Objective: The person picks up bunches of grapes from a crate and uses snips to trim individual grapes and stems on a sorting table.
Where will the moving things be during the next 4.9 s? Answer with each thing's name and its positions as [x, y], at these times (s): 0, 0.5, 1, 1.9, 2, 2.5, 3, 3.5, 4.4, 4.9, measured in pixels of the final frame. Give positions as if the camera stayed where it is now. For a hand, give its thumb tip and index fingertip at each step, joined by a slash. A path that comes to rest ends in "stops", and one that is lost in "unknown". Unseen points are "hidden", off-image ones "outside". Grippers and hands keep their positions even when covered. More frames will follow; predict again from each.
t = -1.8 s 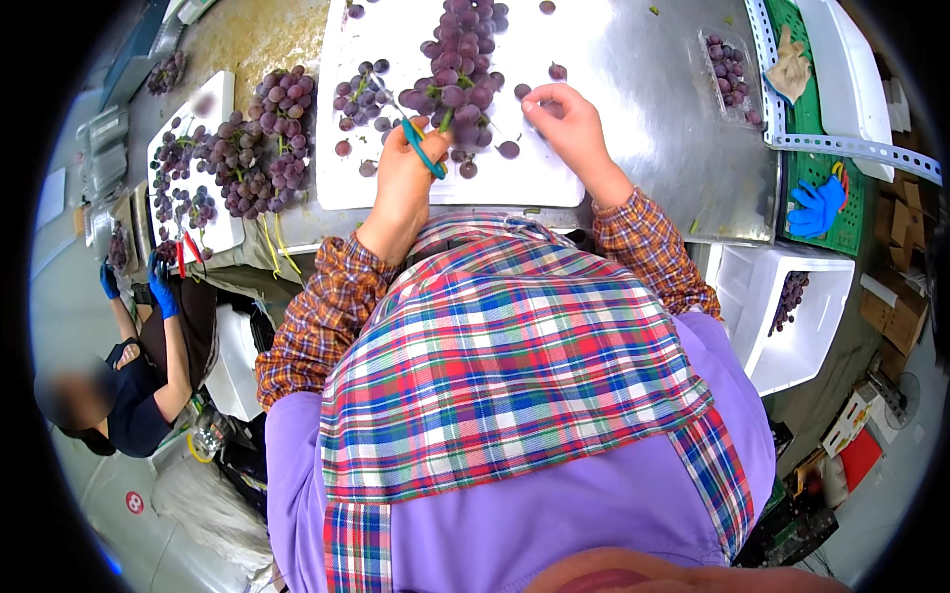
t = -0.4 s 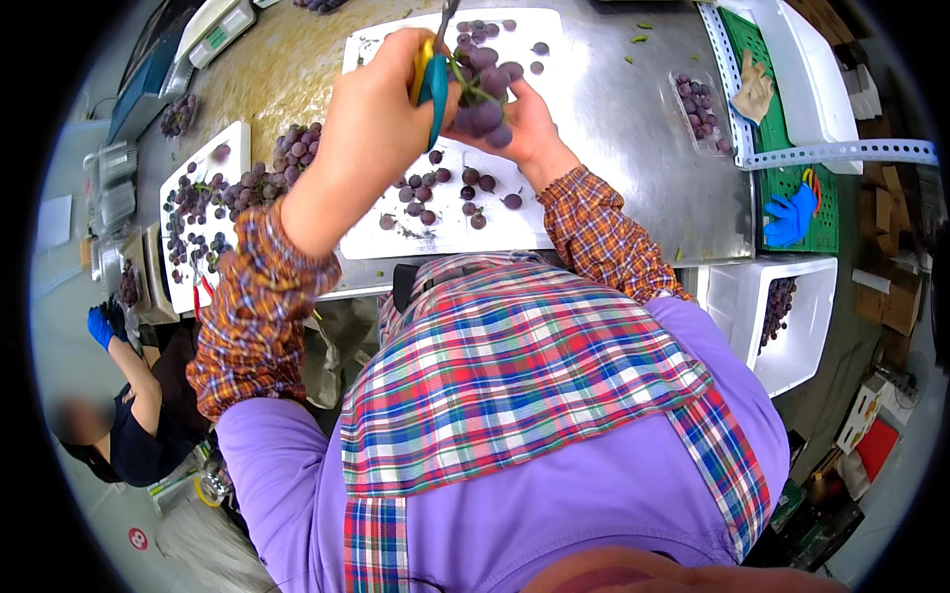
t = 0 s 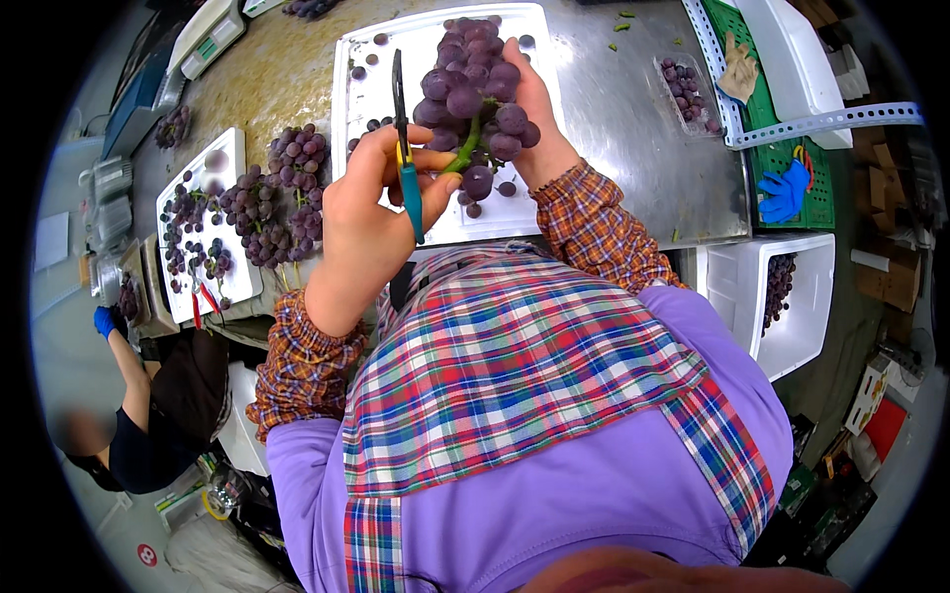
snips with teal and yellow handles: [404, 154] [388, 151] [415, 144] [422, 142] [426, 141] [436, 162] [442, 142] [448, 133] [461, 155] [438, 176]
large bunch of purple grapes: [473, 98] [515, 102] [510, 103] [503, 109] [509, 108] [515, 102] [531, 78] [538, 80] [536, 67] [577, 80]
left hand: [449, 178]/[423, 131] [364, 175]/[390, 104] [383, 162]/[415, 100] [391, 150]/[432, 101] [395, 155]/[434, 107] [416, 177]/[434, 140] [427, 162]/[445, 106] [429, 140]/[451, 79] [462, 171]/[450, 151] [462, 194]/[442, 161]
right hand: [517, 42]/[461, 46] [533, 45]/[484, 42] [551, 52]/[509, 51] [550, 62]/[513, 63] [555, 63]/[517, 64] [559, 64]/[531, 63] [576, 51]/[524, 39] [581, 49]/[537, 41] [602, 43]/[564, 28] [628, 53]/[596, 32]

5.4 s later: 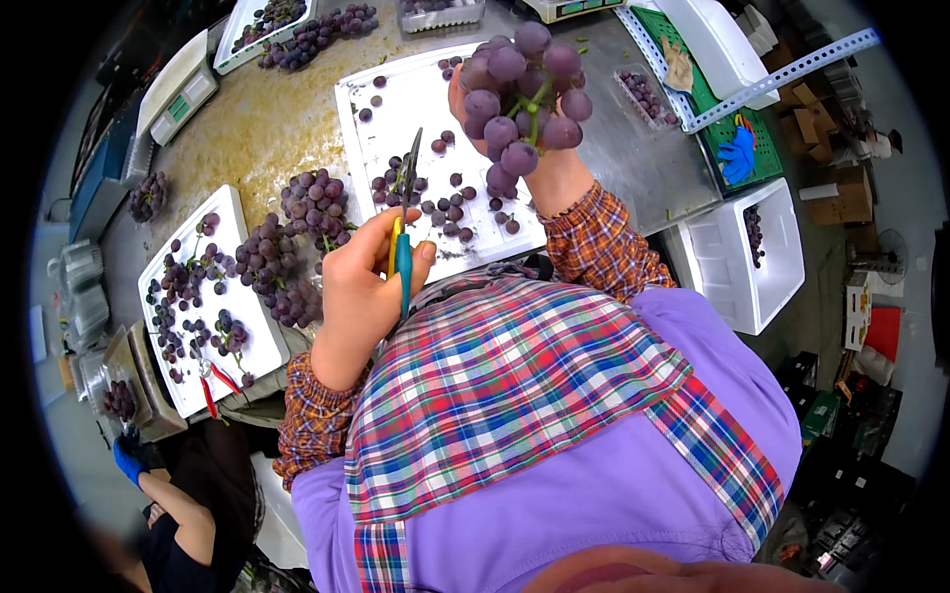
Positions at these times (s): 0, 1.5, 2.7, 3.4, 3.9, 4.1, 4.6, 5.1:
snips with teal and yellow handles: [402, 231] [456, 169] [473, 175] [487, 172] [471, 186] [468, 196] [443, 193] [413, 228]
large bunch of purple grapes: [522, 98] [533, 110] [541, 115] [539, 117] [534, 120] [538, 122] [546, 128] [546, 140]
left hand: [430, 247]/[411, 210] [417, 205]/[412, 177] [435, 213]/[434, 173] [448, 209]/[449, 157] [453, 216]/[444, 190] [457, 227]/[449, 194] [460, 220]/[445, 174] [428, 253]/[419, 203]
right hand: [565, 94]/[523, 46] [575, 87]/[534, 61] [574, 99]/[527, 73] [567, 100]/[530, 76] [572, 95]/[535, 86] [580, 75]/[530, 67] [593, 82]/[532, 67] [586, 90]/[522, 71]

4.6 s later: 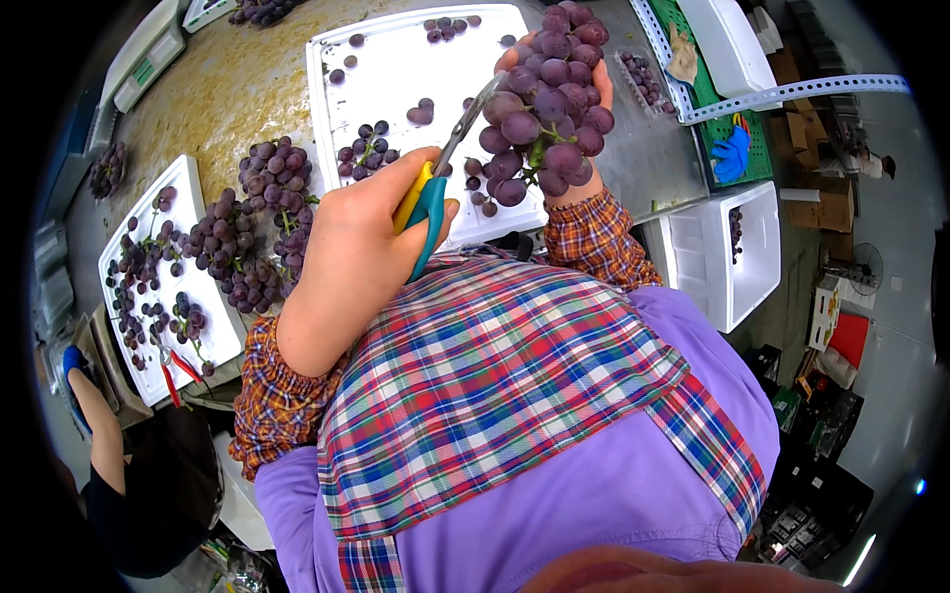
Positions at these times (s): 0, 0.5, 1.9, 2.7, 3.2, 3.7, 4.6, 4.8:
snips with teal and yellow handles: [435, 176] [396, 214] [429, 254] [423, 267] [419, 268] [405, 260] [404, 279] [409, 282]
large bunch of purple grapes: [546, 107] [548, 121] [520, 106] [530, 102] [527, 109] [525, 111] [515, 127] [510, 137]
left hand: [453, 209]/[438, 154] [412, 242]/[404, 185] [439, 282]/[438, 228] [434, 294]/[431, 244] [431, 296]/[428, 244] [418, 289]/[413, 234] [411, 310]/[407, 252] [412, 313]/[414, 252]
right hand: [604, 64]/[541, 40] [599, 73]/[530, 43] [588, 55]/[537, 41] [590, 55]/[538, 37] [571, 58]/[531, 49] [585, 64]/[523, 45] [543, 77]/[467, 72] [538, 88]/[458, 90]

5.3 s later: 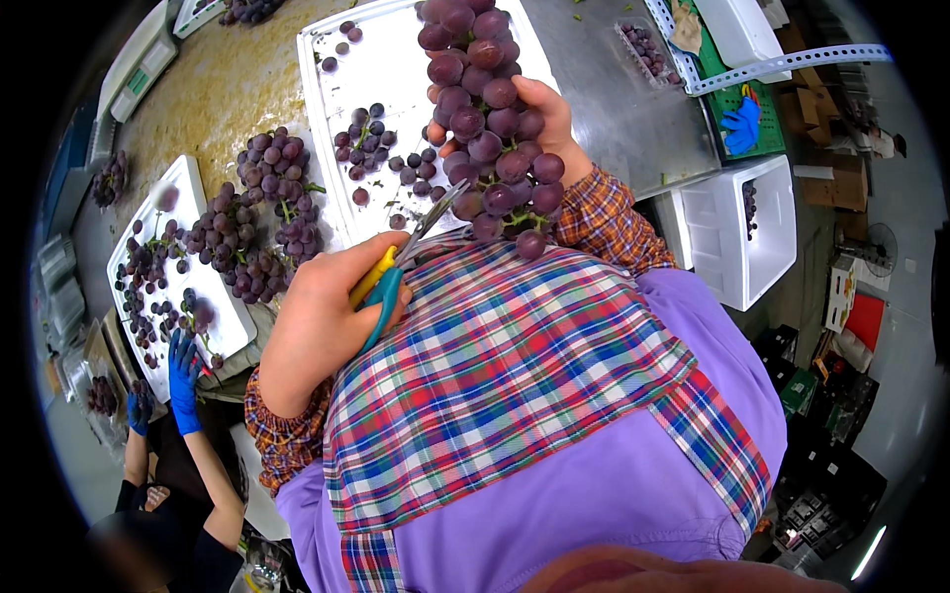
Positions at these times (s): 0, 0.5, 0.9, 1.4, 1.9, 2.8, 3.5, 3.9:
snips with teal and yellow handles: [396, 262] [414, 266] [422, 268] [401, 240] [352, 136] [369, 106] [366, 132] [339, 153]
large bunch of purple grapes: [488, 122] [502, 120] [514, 122] [521, 118] [534, 115] [533, 120] stops
left hand: [406, 294]/[404, 236] [421, 293]/[420, 244] [425, 295]/[428, 244] [411, 272]/[407, 211] [322, 164]/[344, 94] [327, 128]/[352, 66] [321, 144]/[349, 97] [307, 173]/[329, 118]
right hand: [515, 74]/[438, 86] [542, 63]/[445, 74] [561, 68]/[447, 60] [572, 84]/[448, 69] [566, 66]/[433, 69] [571, 74]/[441, 75] [563, 54]/[437, 45] [572, 72]/[442, 61]

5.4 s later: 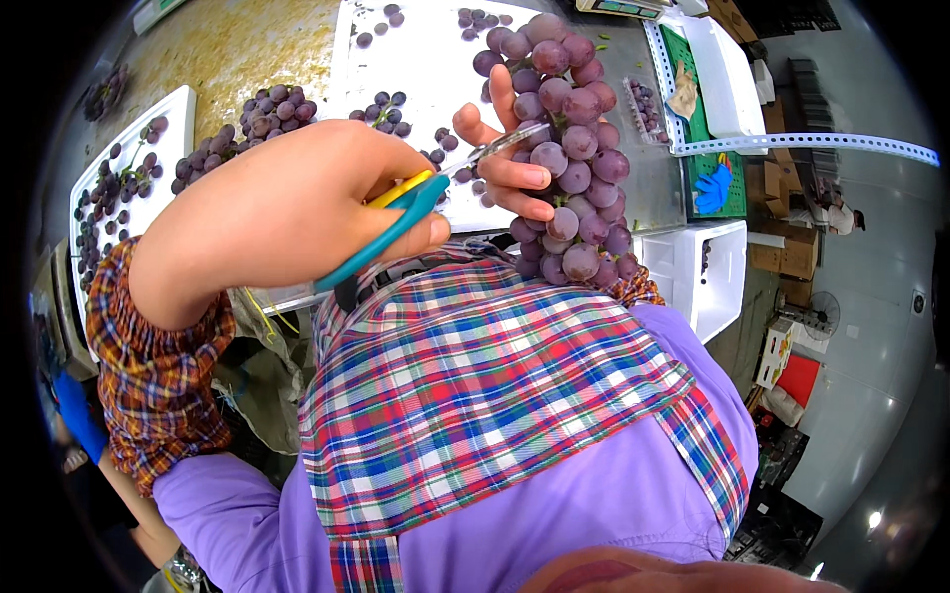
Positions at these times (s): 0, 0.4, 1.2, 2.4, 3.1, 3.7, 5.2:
snips with teal and yellow handles: [435, 179] [455, 168] [481, 168] [510, 173] [408, 154] [390, 124] [433, 89]
large bunch of purple grapes: [568, 148] [559, 146] [568, 157] [592, 153] [582, 138] [571, 144] [503, 83]
left hand: [434, 235]/[389, 227] [464, 215]/[407, 240] [479, 197]/[443, 211] [542, 222]/[543, 231] [424, 198]/[422, 139] [422, 158]/[403, 88] [463, 130]/[441, 59]
right hand: [592, 99]/[495, 73] [591, 97]/[494, 71] [606, 119]/[518, 80] [631, 126]/[552, 79] [610, 125]/[534, 76] [606, 106]/[515, 74] [567, 59]/[521, 39]

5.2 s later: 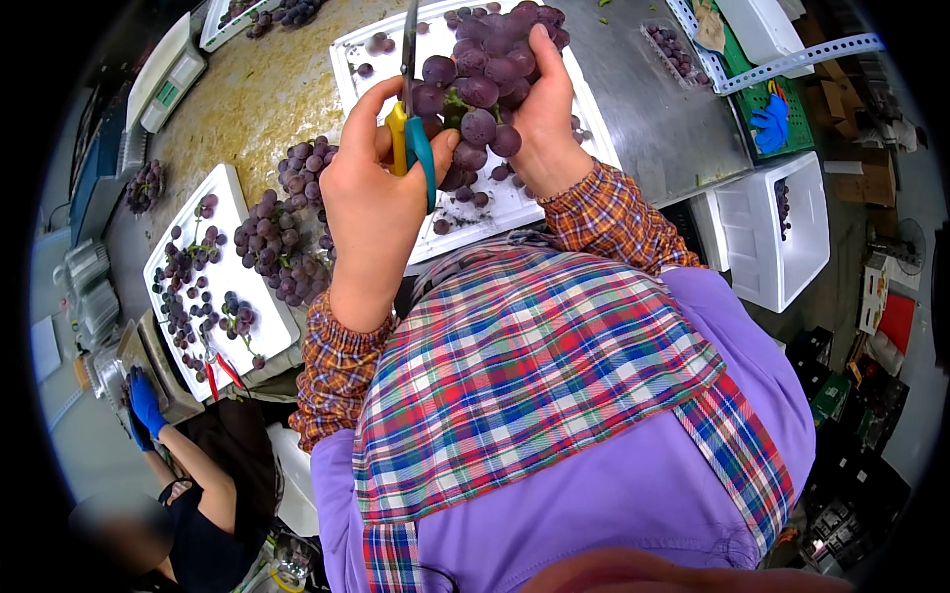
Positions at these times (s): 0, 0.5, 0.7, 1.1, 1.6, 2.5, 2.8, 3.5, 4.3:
snips with teal and yellow handles: [408, 119] [384, 137] [363, 67] [370, 12] outside [275, 19] [339, 172] [372, 182] [374, 174]
large bunch of purple grapes: [481, 82] [476, 77] [450, 62] [373, 68] [402, 72] [460, 93] [469, 83] [464, 98] [466, 96]
left hand: [451, 144]/[404, 90] [424, 142]/[387, 76] [383, 104]/[362, 34] [376, 3]/outside outside outside [364, 212]/[372, 189] [392, 218]/[403, 183] [397, 194]/[418, 197]
right hand: [543, 31]/[491, 28] [547, 23]/[478, 17] [524, 28]/[464, 23] [442, 78]/[376, 123] [536, 78]/outside [504, 67]/[419, 91] [520, 54]/[432, 79] [519, 68]/[429, 89] [520, 78]/[441, 93]

